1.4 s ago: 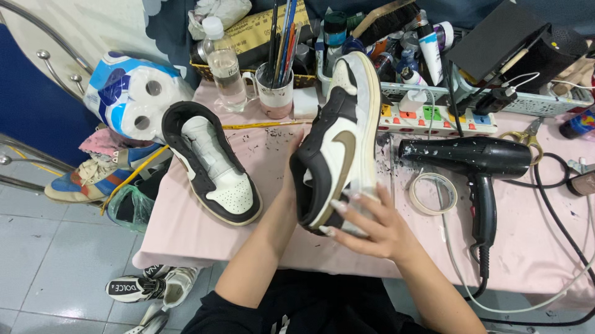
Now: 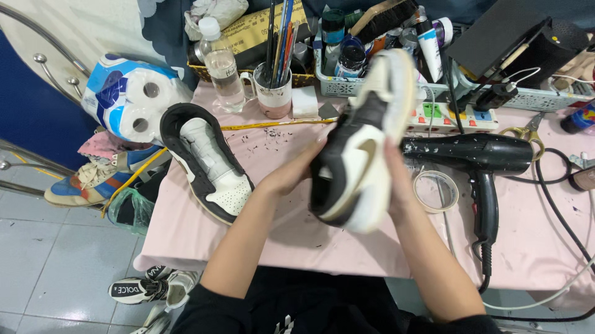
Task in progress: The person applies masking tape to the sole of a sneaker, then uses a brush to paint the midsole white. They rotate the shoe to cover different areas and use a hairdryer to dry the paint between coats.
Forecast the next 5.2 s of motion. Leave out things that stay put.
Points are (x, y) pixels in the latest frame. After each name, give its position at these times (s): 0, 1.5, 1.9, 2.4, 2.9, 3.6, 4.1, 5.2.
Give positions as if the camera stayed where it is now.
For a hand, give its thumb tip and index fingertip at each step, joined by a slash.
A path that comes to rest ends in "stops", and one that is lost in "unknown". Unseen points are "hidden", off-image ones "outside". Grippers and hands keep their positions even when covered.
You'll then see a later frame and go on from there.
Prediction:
black and white sneaker with brown swoosh and taped sole: (363, 144) (315, 146) (330, 144) (316, 144) stops
thin clear-handled paintbrush: hidden (387, 175) (405, 163) (430, 134) (427, 137) (426, 120) (385, 178) (390, 169)
left hand: (317, 141)/(332, 141) (279, 151)/(286, 151) (309, 152)/(297, 173) (309, 159)/(284, 181) (309, 158)/(290, 174) (309, 159)/(287, 176) (310, 158)/(293, 169) (316, 164)/(293, 167)
right hand: (393, 139)/(366, 132) (382, 192)/(392, 173) (402, 176)/(399, 166) (435, 135)/(438, 125) (406, 132)/(411, 137) (410, 117)/(411, 124) (379, 177)/(386, 179) (373, 159)/(381, 164)

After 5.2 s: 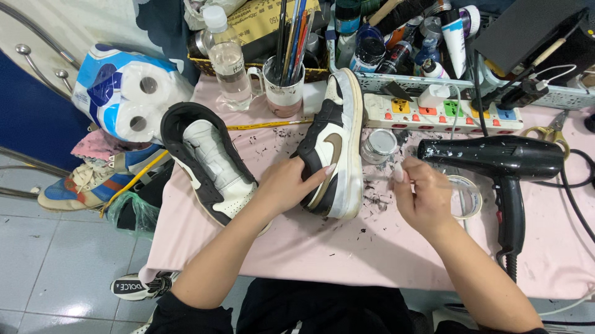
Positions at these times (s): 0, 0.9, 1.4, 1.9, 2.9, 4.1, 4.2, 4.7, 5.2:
thin clear-handled paintbrush: (420, 184) (400, 246) (405, 222) (428, 207) (414, 219) (446, 130) (447, 131) (474, 131) (418, 193)
right hand: (398, 170)/(408, 175) (379, 223)/(396, 234) (388, 199)/(397, 209) (401, 189)/(407, 194) (395, 207)/(406, 211) (426, 121)/(431, 134) (424, 124)/(428, 136) (470, 122)/(457, 130) (395, 177)/(400, 183)

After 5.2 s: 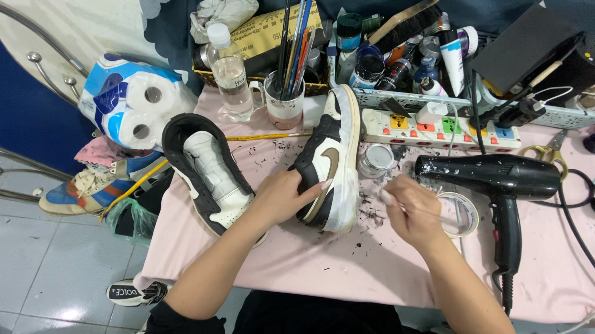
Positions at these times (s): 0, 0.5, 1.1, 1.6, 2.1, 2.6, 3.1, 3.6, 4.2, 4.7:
thin clear-handled paintbrush: (411, 207) (414, 198) (413, 197) (403, 168) (421, 255) (389, 254) (390, 276) (440, 142) (419, 146) (456, 141)
right hand: (388, 191)/(393, 197) (391, 180)/(394, 190) (387, 179)/(392, 192) (378, 158)/(385, 168) (384, 225)/(381, 227) (374, 228)/(381, 236) (373, 250)/(369, 256) (415, 140)/(425, 141) (391, 149)/(398, 149) (440, 136)/(443, 142)

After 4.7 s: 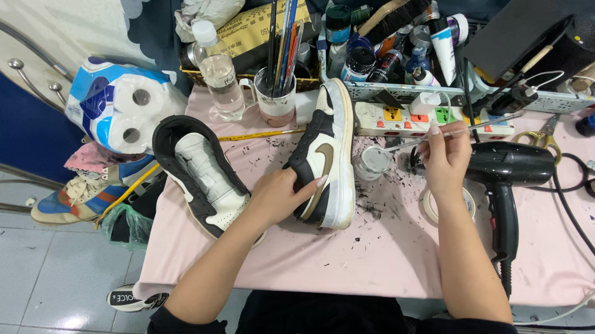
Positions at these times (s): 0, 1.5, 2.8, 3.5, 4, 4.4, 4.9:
thin clear-handled paintbrush: (450, 133) (413, 173) (408, 170) (401, 129) (402, 145) (394, 165) (397, 163)
right hand: (434, 128)/(437, 134) (384, 154)/(390, 158) (382, 153)/(388, 156) (378, 120)/(383, 123) (380, 135)/(384, 138) (368, 149)/(376, 156) (373, 149)/(381, 156)

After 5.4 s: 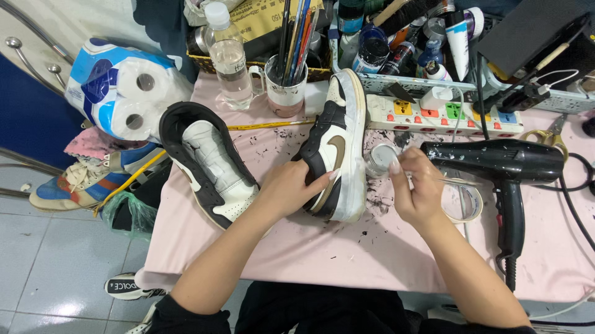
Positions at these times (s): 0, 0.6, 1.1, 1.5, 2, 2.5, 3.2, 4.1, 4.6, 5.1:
thin clear-handled paintbrush: (420, 176) (435, 168) (422, 188) (414, 205) (404, 213) (390, 269) (382, 274) (400, 267) (408, 269) (498, 230)
right hand: (394, 163)/(401, 169) (397, 157)/(403, 164) (390, 173)/(397, 180) (385, 187)/(393, 195) (384, 199)/(394, 206) (368, 247)/(375, 253) (366, 251)/(374, 261) (387, 244)/(396, 255) (388, 243)/(396, 249) (456, 202)/(465, 209)

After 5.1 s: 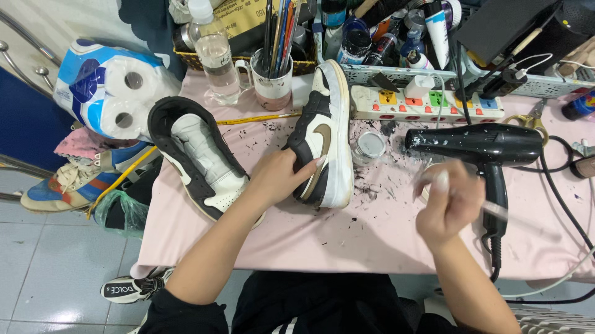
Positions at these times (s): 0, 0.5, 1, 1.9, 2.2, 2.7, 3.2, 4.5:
black and white sneaker with brown swoosh and taped sole: (324, 136) (326, 135) (326, 134) (327, 135) (326, 135) (326, 136) (328, 135) (337, 126)
thin clear-handled paintbrush: (479, 203) (412, 122) (408, 129) (420, 136) (431, 139) (442, 228) (419, 237) (492, 248)
left hand: (319, 165)/(294, 167) (320, 165)/(291, 169) (320, 166)/(289, 173) (321, 166)/(290, 172) (320, 165)/(290, 172) (320, 164)/(292, 167) (326, 180)/(305, 144) (335, 138)/(322, 124)
right hand: (440, 180)/(448, 185) (389, 125)/(397, 126) (386, 130)/(392, 132) (393, 131)/(398, 133) (406, 129)/(411, 133) (422, 208)/(426, 211) (381, 215)/(390, 218) (472, 219)/(484, 225)

